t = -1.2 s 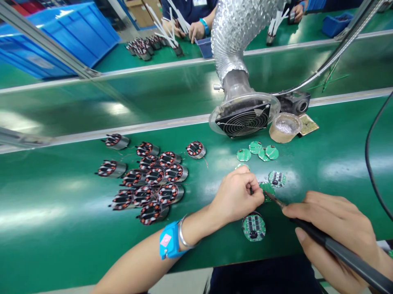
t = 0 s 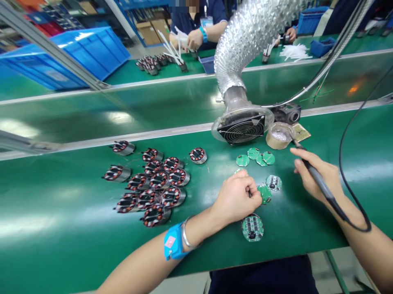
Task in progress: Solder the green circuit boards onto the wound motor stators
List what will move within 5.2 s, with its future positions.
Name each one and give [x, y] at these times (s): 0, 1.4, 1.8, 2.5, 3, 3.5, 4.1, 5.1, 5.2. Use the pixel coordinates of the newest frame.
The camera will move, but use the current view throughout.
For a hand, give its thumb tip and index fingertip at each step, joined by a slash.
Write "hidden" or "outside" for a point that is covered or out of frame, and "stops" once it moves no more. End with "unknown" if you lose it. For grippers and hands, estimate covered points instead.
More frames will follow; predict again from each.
soldering iron: [315, 174] [279, 203] [286, 197] [274, 207] [277, 209] [276, 212] [285, 207] stops
stator topped with green board: [263, 194] [257, 194] [260, 196] [254, 202] [253, 204] [254, 203] [263, 198] stops
left hand: [253, 193]/[252, 199] [252, 202]/[253, 194] [259, 209]/[261, 198] [258, 208]/[268, 192] [256, 211]/[266, 196] [262, 216]/[266, 196] [254, 206]/[253, 195] [253, 199]/[250, 201] [250, 199]/[250, 202]
right hand: [296, 162]/[290, 151] [263, 201]/[255, 192] [260, 214]/[267, 189] [258, 211]/[263, 194] [260, 211]/[263, 193] [261, 211]/[263, 191] [264, 209]/[270, 192] [264, 211]/[265, 197] [263, 211]/[267, 194]

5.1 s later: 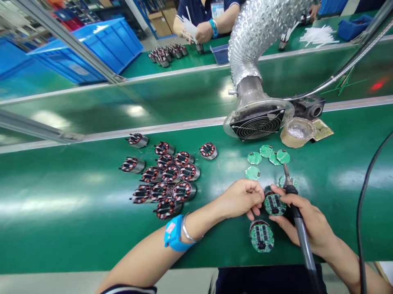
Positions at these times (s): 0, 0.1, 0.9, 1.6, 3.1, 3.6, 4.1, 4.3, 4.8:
soldering iron: [297, 216] [299, 214] [310, 213] [300, 215] hidden hidden [325, 207] [329, 215] [300, 230]
stator topped with green board: [274, 203] [276, 203] [283, 202] [275, 204] hidden [188, 95] stops
copper-wound motor stator: [138, 140] [138, 140] [138, 140] [138, 140] [138, 140] [172, 158] [217, 181] [223, 192] [272, 220]
copper-wound motor stator: [208, 151] [208, 151] [208, 151] [208, 151] [208, 151] [208, 151] [208, 160] [209, 165] [208, 167]
left hand: [266, 200]/[263, 203] [263, 201]/[263, 204] [273, 210]/[274, 205] [255, 195]/[262, 192] [216, 102]/[213, 90] [173, 126]/[176, 128] [222, 182]/[224, 172] [229, 205]/[227, 181] [276, 243]/[271, 198]
right hand: [277, 215]/[280, 201] [276, 214]/[282, 197] [279, 215]/[288, 193] [277, 214]/[280, 199] unknown

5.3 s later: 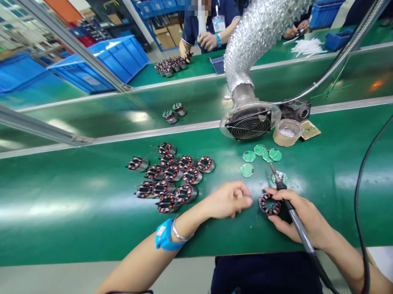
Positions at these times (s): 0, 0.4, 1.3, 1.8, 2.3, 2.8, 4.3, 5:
soldering iron: [292, 212] [290, 212] [287, 209] [306, 192] [303, 212] [299, 215] [295, 211] [314, 255]
round green circuit board: [279, 178] [279, 178] [279, 178] [280, 183] [275, 196] [277, 203] [271, 197] [272, 198]
left hand: [255, 203]/[249, 197] [248, 188]/[236, 195] [263, 209]/[251, 215] [254, 188]/[252, 182] [262, 183]/[264, 190] [261, 202]/[260, 200] [271, 204]/[266, 204] [262, 203]/[263, 206]
right hand: [275, 215]/[273, 199] [278, 213]/[271, 200] [278, 210]/[269, 204] [291, 183]/[284, 179] [283, 207]/[274, 196] [279, 208]/[273, 196] [279, 200]/[270, 191] [311, 247]/[297, 231]

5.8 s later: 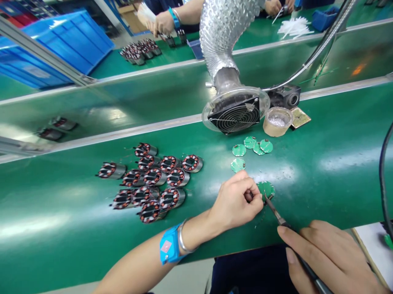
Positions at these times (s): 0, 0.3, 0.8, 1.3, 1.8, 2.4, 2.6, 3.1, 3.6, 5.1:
soldering iron: [298, 253] [297, 253] [294, 254] [320, 240] [293, 208] [287, 216] [283, 224] [314, 252] [307, 256] [291, 198]
left hand: [256, 196]/[256, 201] [257, 197]/[257, 201] [257, 196]/[257, 201] [257, 197]/[257, 201] [253, 207]/[258, 203] [262, 203]/[257, 205] [259, 204]/[254, 207] [259, 202]/[257, 209] [259, 201]/[256, 208] [279, 200]/[266, 202]
right hand: [297, 247]/[279, 234] [293, 246]/[276, 232] [292, 248]/[276, 232] [304, 233]/[295, 217] [274, 201]/[268, 193] [275, 202]/[261, 200] [278, 214]/[260, 205] [315, 246]/[298, 234] [303, 247]/[284, 236] [272, 189]/[262, 180]

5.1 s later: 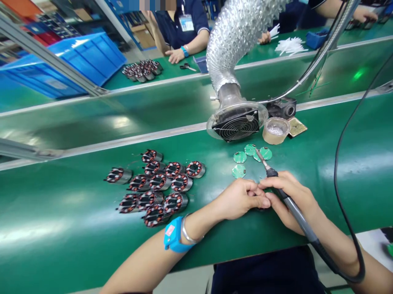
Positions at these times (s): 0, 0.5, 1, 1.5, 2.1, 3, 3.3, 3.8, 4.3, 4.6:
soldering iron: [289, 203] [284, 205] [318, 221] [320, 225] [323, 223] [296, 202] [287, 201] [290, 207] [288, 204] [291, 200]
copper-wound motor stator: hidden hidden hidden hidden hidden [252, 202] [256, 201] [255, 201] [257, 202] [263, 204]
round green circuit board: [265, 193] [262, 197] [266, 197] [266, 198] [266, 197] [264, 197] [264, 201] stops
left hand: [277, 204]/[265, 207] [257, 199]/[256, 202] [256, 199]/[257, 202] [256, 198]/[256, 202] [256, 198]/[257, 202] [265, 213]/[258, 195] [265, 211]/[258, 197] [263, 212]/[257, 198] [260, 210]/[255, 206] [263, 219]/[267, 200]
right hand: [271, 194]/[261, 185] [270, 195]/[257, 185] [296, 211]/[282, 191] [302, 222]/[288, 215] [311, 222]/[297, 218] [275, 202]/[269, 201] [269, 194]/[260, 191] [270, 208]/[264, 200] [265, 212]/[265, 199] [265, 218]/[269, 188]

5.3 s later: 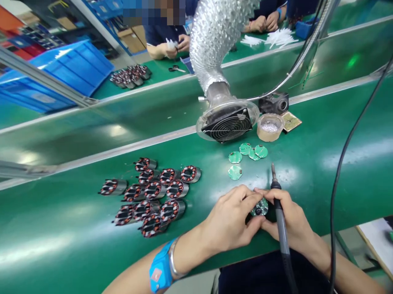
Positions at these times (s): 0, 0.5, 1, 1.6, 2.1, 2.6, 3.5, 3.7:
soldering iron: [280, 219] [275, 219] [272, 216] [284, 216] [283, 216] [283, 218] [282, 219] [292, 212]
left hand: [261, 217]/[266, 197] [267, 219]/[266, 197] [271, 220]/[263, 192] [251, 205]/[248, 208] [251, 201]/[249, 209] [251, 199]/[250, 214] [253, 207]/[249, 200] [260, 232]/[256, 193]
right hand: [260, 215]/[264, 198] [261, 215]/[263, 190] [264, 213]/[263, 187] [261, 215]/[264, 192] [261, 214]/[264, 193] [261, 214]/[264, 192] [262, 218]/[264, 194] [270, 214]/[271, 194]

